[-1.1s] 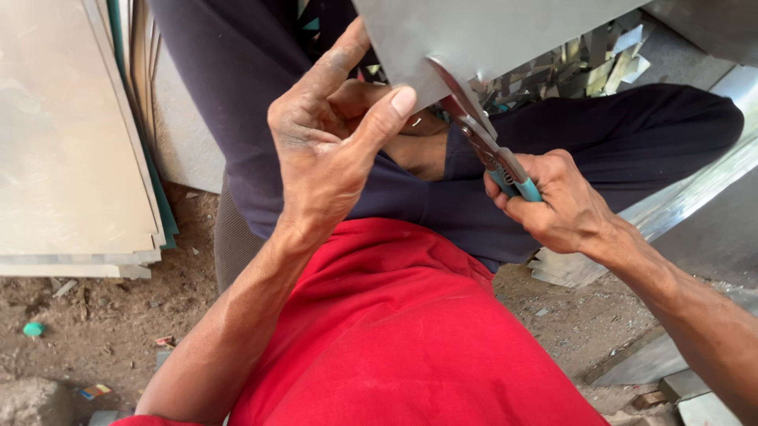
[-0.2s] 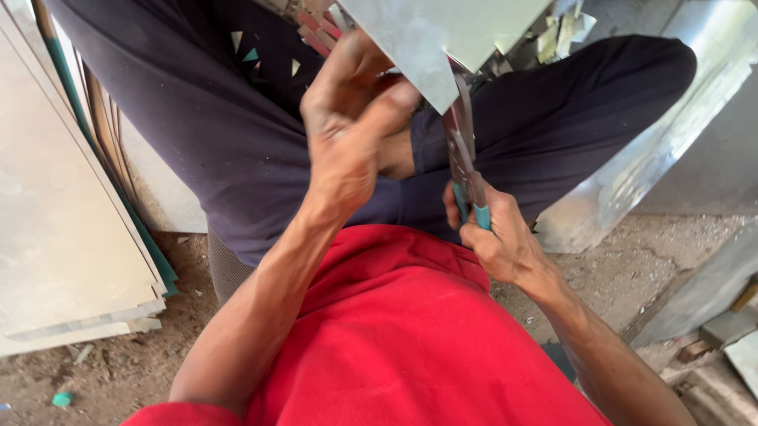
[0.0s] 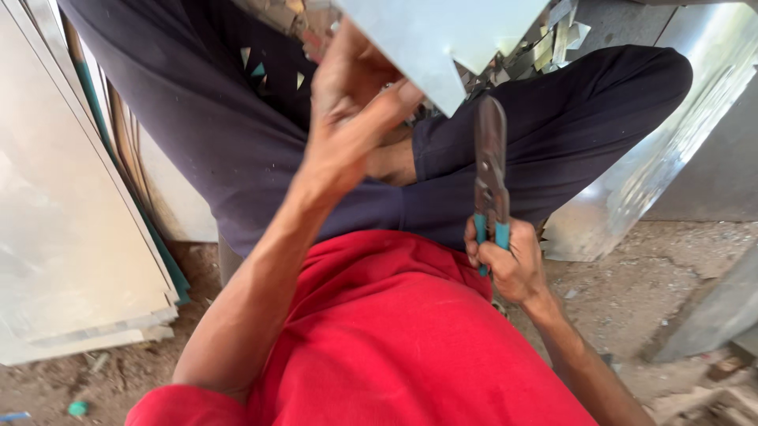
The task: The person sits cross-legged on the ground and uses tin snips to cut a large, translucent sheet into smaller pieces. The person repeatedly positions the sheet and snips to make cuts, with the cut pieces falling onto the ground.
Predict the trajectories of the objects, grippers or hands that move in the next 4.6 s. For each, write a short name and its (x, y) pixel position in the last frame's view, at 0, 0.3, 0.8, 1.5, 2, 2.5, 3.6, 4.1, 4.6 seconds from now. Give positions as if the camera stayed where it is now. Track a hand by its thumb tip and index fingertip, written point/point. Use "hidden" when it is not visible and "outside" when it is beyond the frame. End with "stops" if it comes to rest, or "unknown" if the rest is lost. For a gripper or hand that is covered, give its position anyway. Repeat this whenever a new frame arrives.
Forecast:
tin snips with teal handles: (490, 183) (527, 193) (538, 179) (523, 178) (526, 177) (468, 208) (493, 202) (473, 158) (447, 114)
large gray metal sheet: (441, 35) (426, 13) (476, 13) (447, 35) (437, 44) (495, 71) outside outside outside
left hand: (418, 97)/(401, 35) (405, 69)/(413, 49) (569, 90)/(571, 91) (551, 95)/(544, 88) (543, 101)/(540, 91) (366, 101)/(360, 84) (567, 47)/(555, 43) outside (324, 79)/(276, 83)
right hand: (487, 250)/(469, 241) (504, 249)/(489, 239) (512, 243)/(496, 204) (501, 239)/(488, 217) (498, 243)/(485, 226) (480, 272)/(456, 243) (490, 240)/(483, 239) (497, 221)/(475, 199) (498, 166)/(486, 159)

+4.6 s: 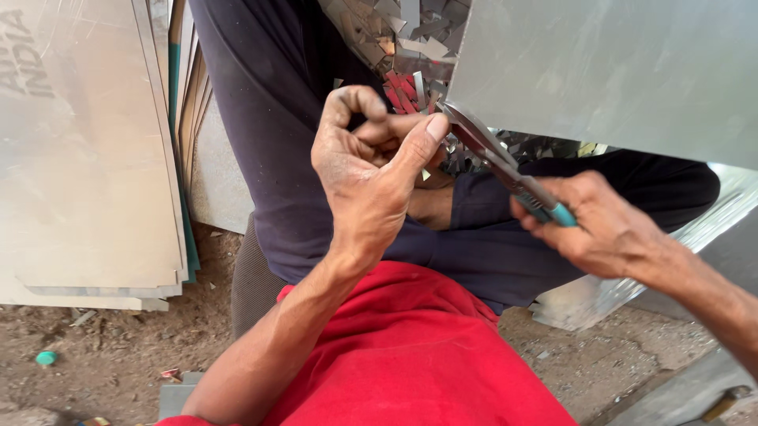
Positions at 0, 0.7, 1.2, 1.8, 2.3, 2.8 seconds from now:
tin snips with teal handles: (503, 169) (531, 235) (516, 207) (547, 210) (574, 216) (522, 239)
large gray metal sheet: (610, 69) (535, 60) (602, 124) (571, 104) (510, 62) (536, 89)
left hand: (433, 125)/(388, 116) (528, 100)/(514, 143) (490, 136)/(494, 119) (504, 56)/(472, 103) (617, 144)/(618, 127) (537, 92)/(521, 97)
right hand: (541, 227)/(529, 218) (521, 284)/(511, 284) (526, 280)/(506, 253) (552, 267)/(539, 251) (532, 273)/(524, 245) (518, 290)/(509, 279)

